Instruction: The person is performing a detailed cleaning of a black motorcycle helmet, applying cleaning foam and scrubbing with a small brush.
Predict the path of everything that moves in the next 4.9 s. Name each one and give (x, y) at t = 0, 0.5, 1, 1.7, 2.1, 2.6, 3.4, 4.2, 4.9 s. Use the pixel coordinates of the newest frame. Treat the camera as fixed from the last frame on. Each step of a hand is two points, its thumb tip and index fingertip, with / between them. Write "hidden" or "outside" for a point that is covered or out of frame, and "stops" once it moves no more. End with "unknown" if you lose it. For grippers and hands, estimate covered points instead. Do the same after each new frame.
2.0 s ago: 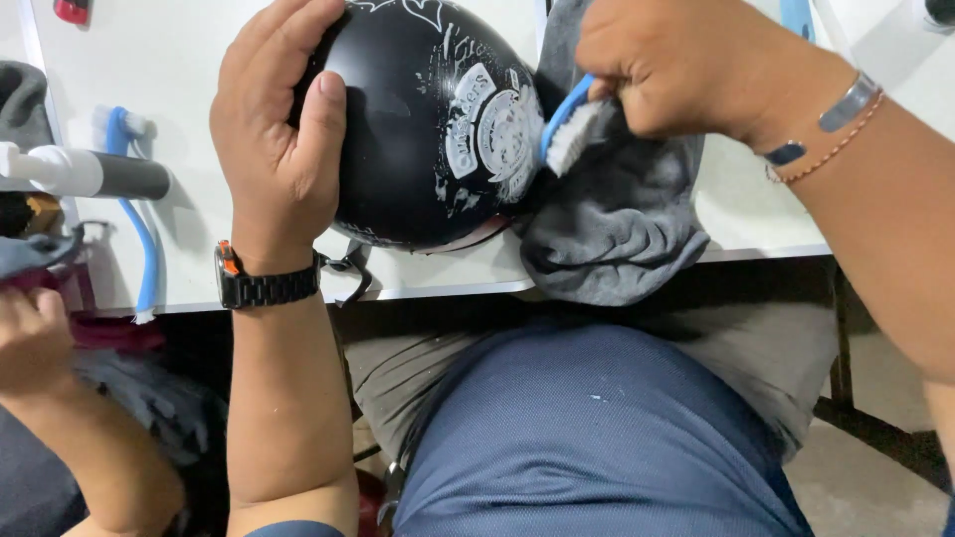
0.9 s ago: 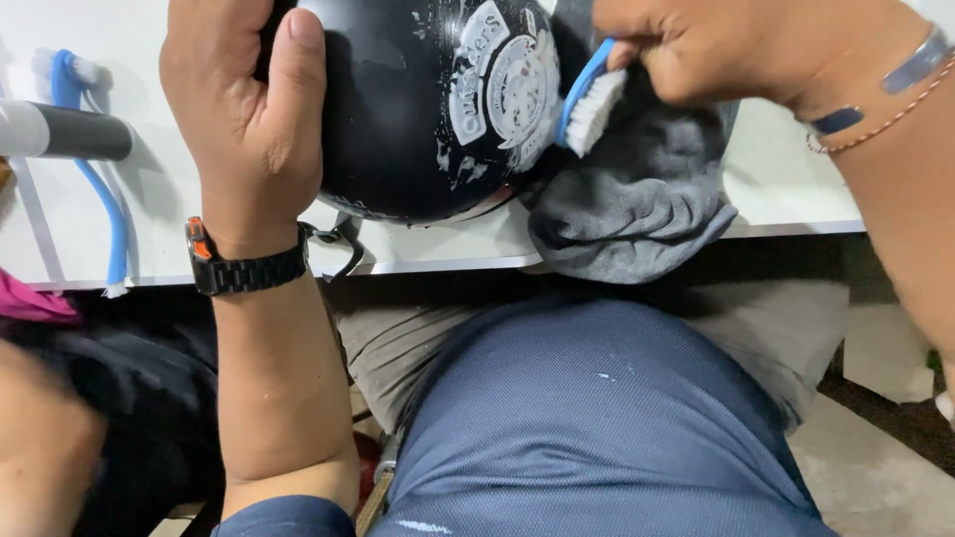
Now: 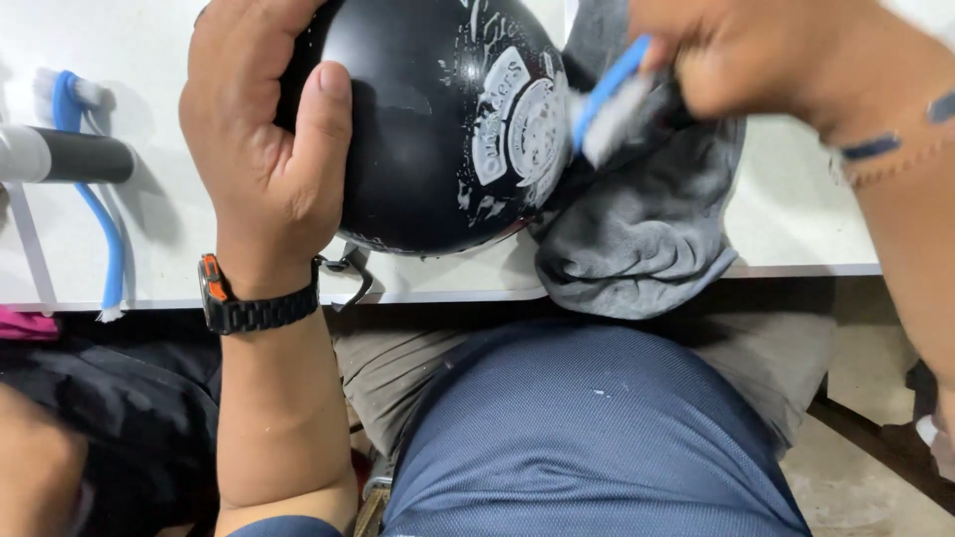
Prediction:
blue scrub brush with white bristles: (633, 60) (594, 120) (565, 98) (592, 99) (629, 14) (651, 16) (611, 121) (604, 73) (599, 95)
black motorcycle helmet: (433, 116) (436, 112) (430, 114) (392, 136) (374, 138) (380, 138) (386, 129) (394, 128) (406, 124)
left hand: (321, 61)/outside (331, 62)/outside (334, 65)/outside (335, 70)/outside (340, 68)/outside (343, 70)/outside (339, 69)/outside (335, 66)/outside (330, 67)/outside
right hand: (689, 61)/(659, 70) (658, 93)/(670, 98) (667, 89)/(606, 101) (638, 86)/(679, 100) (663, 63)/(681, 99) (681, 45)/(704, 67) (655, 108)/(690, 111) (644, 86)/(685, 96) (640, 109)/(671, 115)

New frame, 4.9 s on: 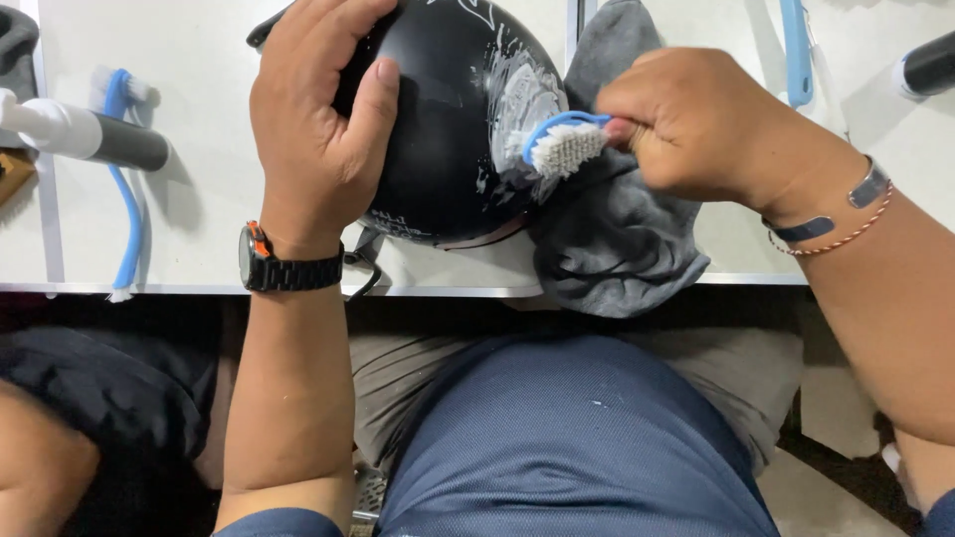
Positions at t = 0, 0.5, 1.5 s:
blue scrub brush with white bristles: (594, 119) (606, 77) (609, 110)
right hand: (628, 133)/(653, 139) (633, 105)/(661, 120) (634, 119)/(666, 132)

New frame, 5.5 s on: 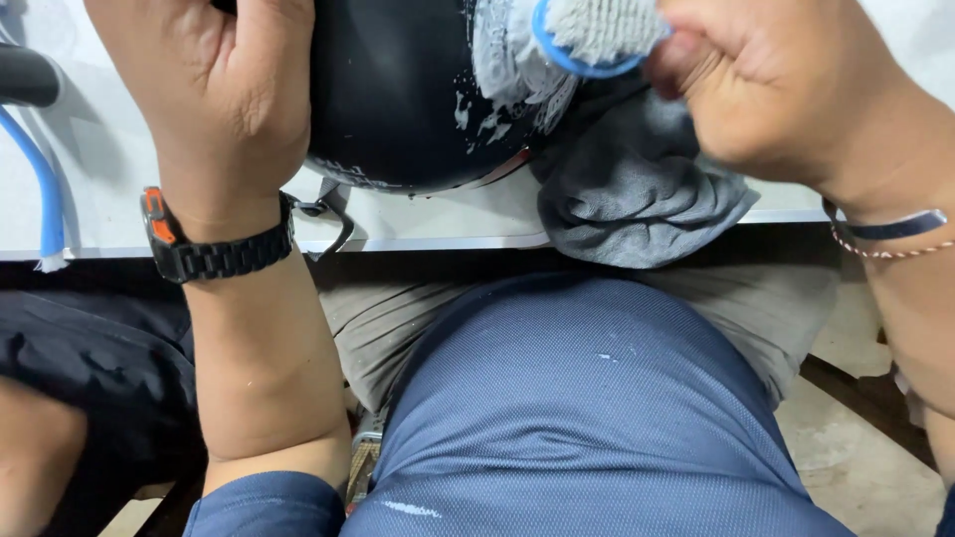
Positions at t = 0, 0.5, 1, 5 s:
blue scrub brush with white bristles: (634, 45) (637, 29) (639, 43) outside
right hand: (673, 54)/(684, 96) (679, 36)/(684, 84) (671, 55)/(678, 95) outside

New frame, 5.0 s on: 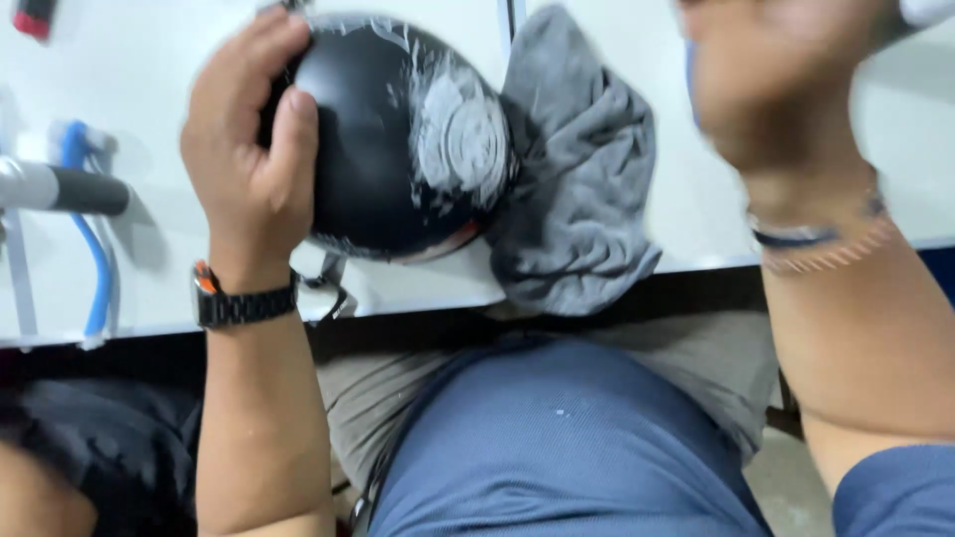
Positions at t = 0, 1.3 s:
blue scrub brush with white bristles: (691, 67) (583, 184)
left hand: (301, 90)/(306, 33) (328, 92)/(318, 16)
right hand: outside/(774, 4) (558, 265)/(557, 283)

